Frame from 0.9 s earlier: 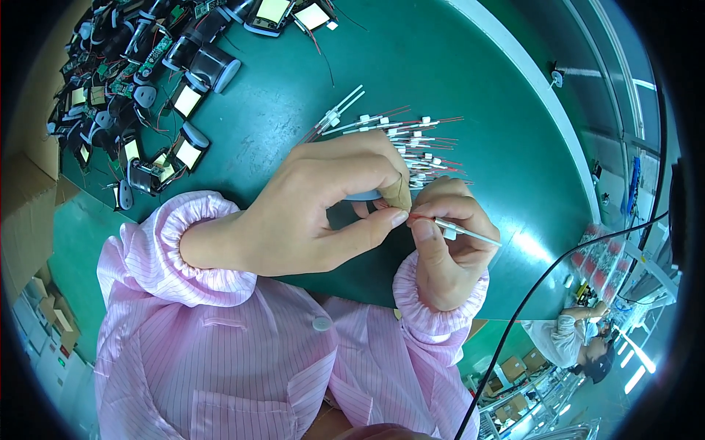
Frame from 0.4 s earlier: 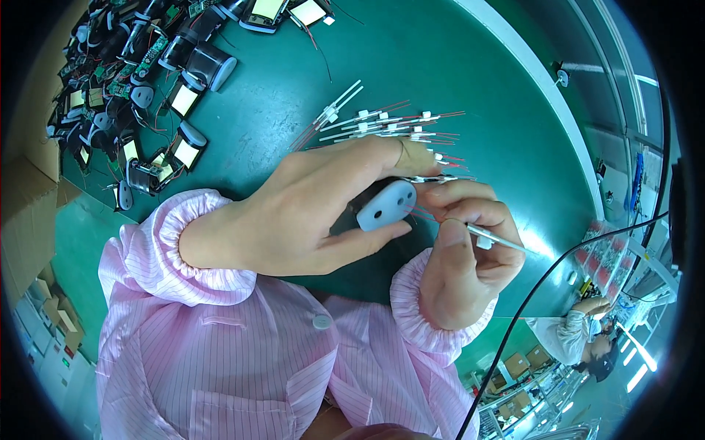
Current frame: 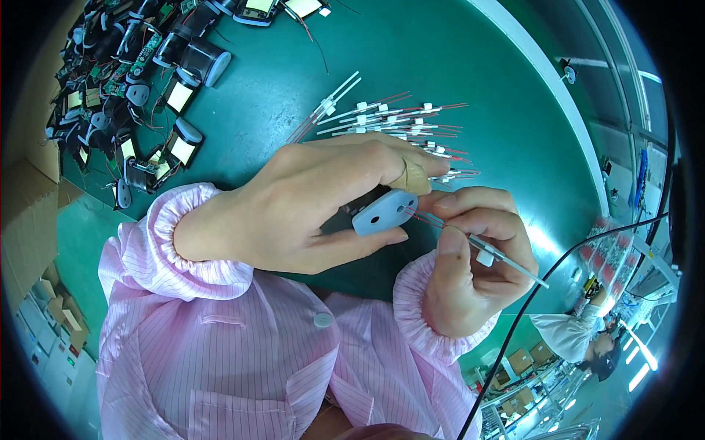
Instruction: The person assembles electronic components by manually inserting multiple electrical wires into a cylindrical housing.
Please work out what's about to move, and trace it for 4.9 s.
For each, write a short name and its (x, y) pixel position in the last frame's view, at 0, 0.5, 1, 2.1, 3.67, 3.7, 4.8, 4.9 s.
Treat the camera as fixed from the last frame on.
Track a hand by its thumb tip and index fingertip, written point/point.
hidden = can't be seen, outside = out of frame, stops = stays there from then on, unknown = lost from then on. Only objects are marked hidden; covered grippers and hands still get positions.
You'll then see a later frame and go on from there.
black cylindrical housing with grey cap: (381, 210) (379, 214) (382, 214) (369, 212) (368, 167) (366, 166) (387, 159) (449, 118)
white-sleeved red wires with connectors: (485, 249) (465, 261) (463, 246) (444, 257) (416, 186) (418, 188) (435, 186) (480, 145)
left hand: (394, 232)/(423, 186) (392, 237)/(413, 197) (387, 239)/(409, 201) (370, 231)/(398, 196) (370, 204)/(389, 153) (372, 205)/(389, 152) (326, 104)/(315, 51) (201, 66)/(174, 61)
right hand: (424, 233)/(447, 222) (411, 237)/(434, 226) (414, 232)/(435, 222) (408, 234)/(424, 220) (413, 201)/(416, 182) (418, 197)/(423, 181) (439, 184)/(425, 196) (492, 143)/(470, 165)

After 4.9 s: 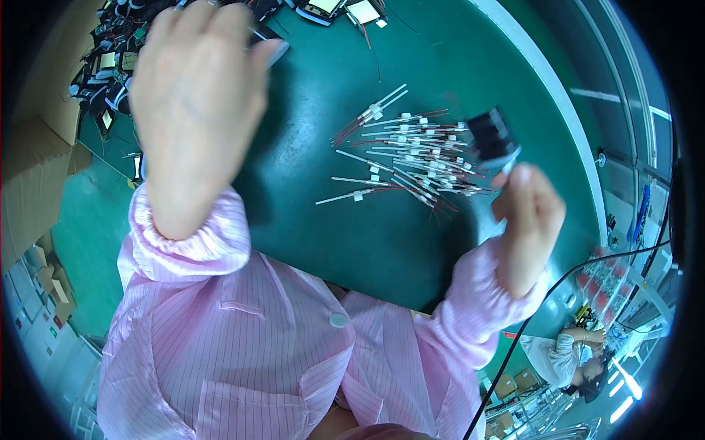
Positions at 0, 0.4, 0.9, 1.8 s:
black cylindrical housing with grey cap: (492, 137) (580, 74) (566, 55) (566, 55)
black cylindrical housing with grey cap: (229, 67) (220, 59) (209, 48) (335, 149)
white-sleeved red wires with connectors: (373, 112) (373, 112) (384, 138) (402, 187)
left hand: (265, 45)/(238, 34) (234, 66)/(208, 49) (221, 64)/(208, 27) (368, 179)/(365, 170)
right hand: (519, 165)/(496, 183) (575, 82)/(583, 85) (345, 115)/(343, 105) (397, 184)/(415, 168)

